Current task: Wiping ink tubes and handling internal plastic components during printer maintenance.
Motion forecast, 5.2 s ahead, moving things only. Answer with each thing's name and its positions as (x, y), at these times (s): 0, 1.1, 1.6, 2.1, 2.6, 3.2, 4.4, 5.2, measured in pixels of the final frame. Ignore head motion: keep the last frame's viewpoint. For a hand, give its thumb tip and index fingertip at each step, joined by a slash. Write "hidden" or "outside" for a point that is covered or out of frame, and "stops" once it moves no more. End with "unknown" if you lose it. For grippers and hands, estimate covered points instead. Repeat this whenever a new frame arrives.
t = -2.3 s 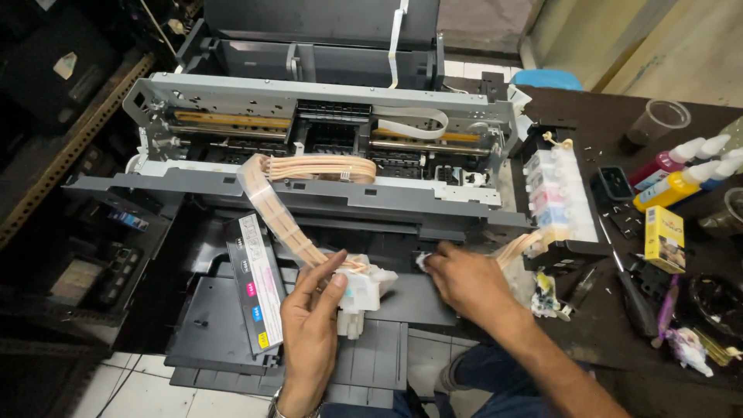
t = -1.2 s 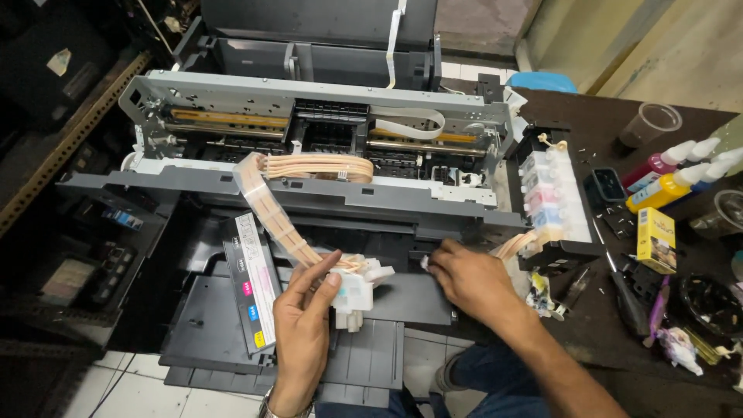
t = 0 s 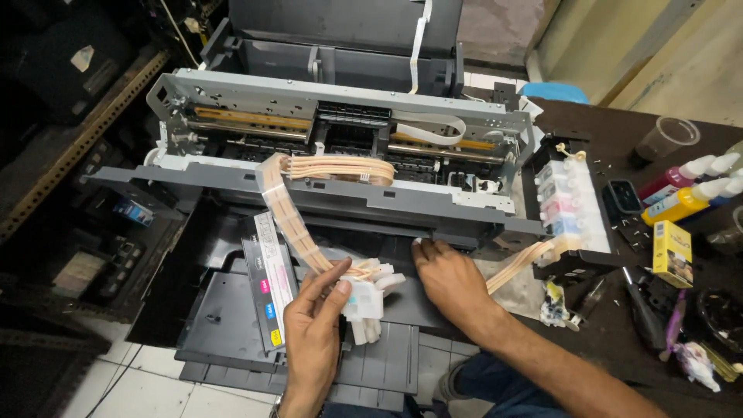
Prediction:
small tissue wad: (417, 242) (425, 244) (424, 248) (426, 249) (424, 258) (446, 264) (448, 267) (412, 255)
right hand: (431, 266)/(418, 242) (449, 271)/(428, 251) (446, 271)/(426, 263) (448, 266)/(428, 261) (450, 268)/(421, 268) (455, 273)/(445, 266) (459, 273)/(452, 271) (425, 265)/(422, 264)

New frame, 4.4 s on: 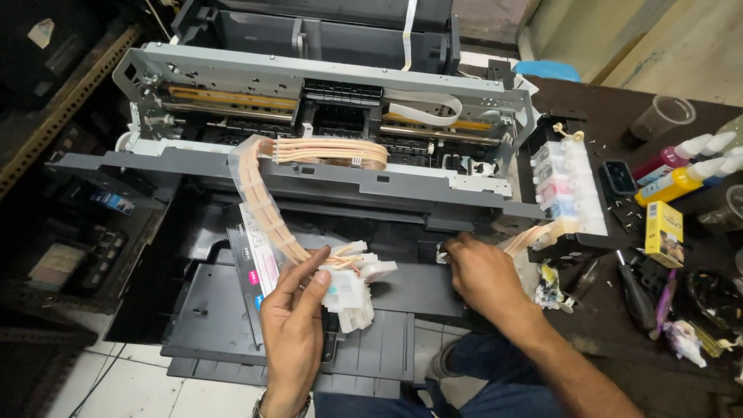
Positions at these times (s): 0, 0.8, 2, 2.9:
white ink dampers with attached tube ribbon: (349, 287) (350, 287) (355, 287) (381, 285)
small tissue wad: (442, 252) (406, 240) (409, 244) (572, 270)
left hand: (325, 276)/(324, 251) (325, 275)/(326, 251) (332, 274)/(332, 250) (367, 292)/(371, 253)
right hand: (454, 258)/(447, 255) (419, 251)/(416, 249) (414, 292)/(404, 262) (564, 292)/(565, 279)

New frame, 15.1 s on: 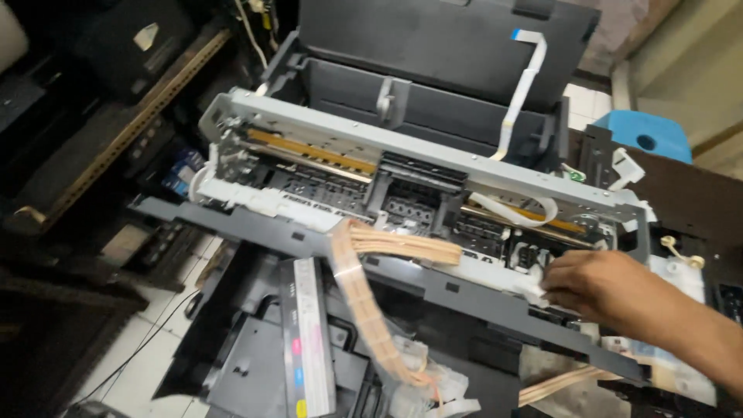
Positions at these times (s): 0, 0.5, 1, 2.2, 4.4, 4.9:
larger crumpled white tissue: (535, 284) (565, 282) (637, 287) (487, 356) stops
white plastic bracket: (626, 170) (626, 170) (626, 170) (626, 170) (627, 167) (707, 142)
right hand: (545, 300)/(548, 297) (583, 294)/(601, 296) (631, 319)/(643, 258) (498, 402)/(505, 350) (646, 190)/(625, 163) (727, 166)/(719, 139)

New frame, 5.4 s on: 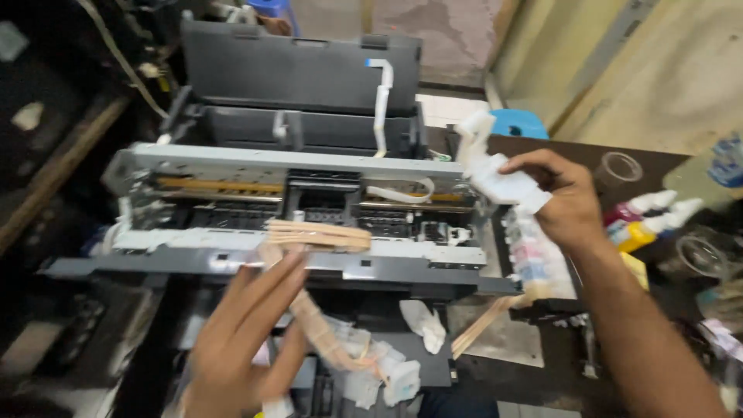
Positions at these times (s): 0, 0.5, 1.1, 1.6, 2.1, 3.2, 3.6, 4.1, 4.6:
larger crumpled white tissue: (424, 324) (424, 324) (424, 324) (424, 324) (424, 324) (419, 317) (483, 207) (365, 152) (380, 162)
white plastic bracket: (499, 174) (393, 147) (380, 141) (374, 151) (365, 162) (354, 150) (359, 162) (357, 167) (364, 174)
left hand: (298, 312)/(299, 276) (374, 185)/(387, 158) (363, 148)/(368, 145) (354, 151)/(371, 120) (349, 171)/(372, 112) (350, 163)/(352, 130) (350, 164)/(365, 133) (354, 169)/(367, 137) (360, 179)/(372, 143)
right hand: (499, 191)/(505, 169) (437, 126)/(414, 151) (413, 155)/(417, 122) (384, 196)/(409, 172) (378, 209)/(402, 191) (439, 343)/(422, 321) (491, 253)/(490, 214) (373, 165)/(366, 144) (378, 174)/(383, 157)

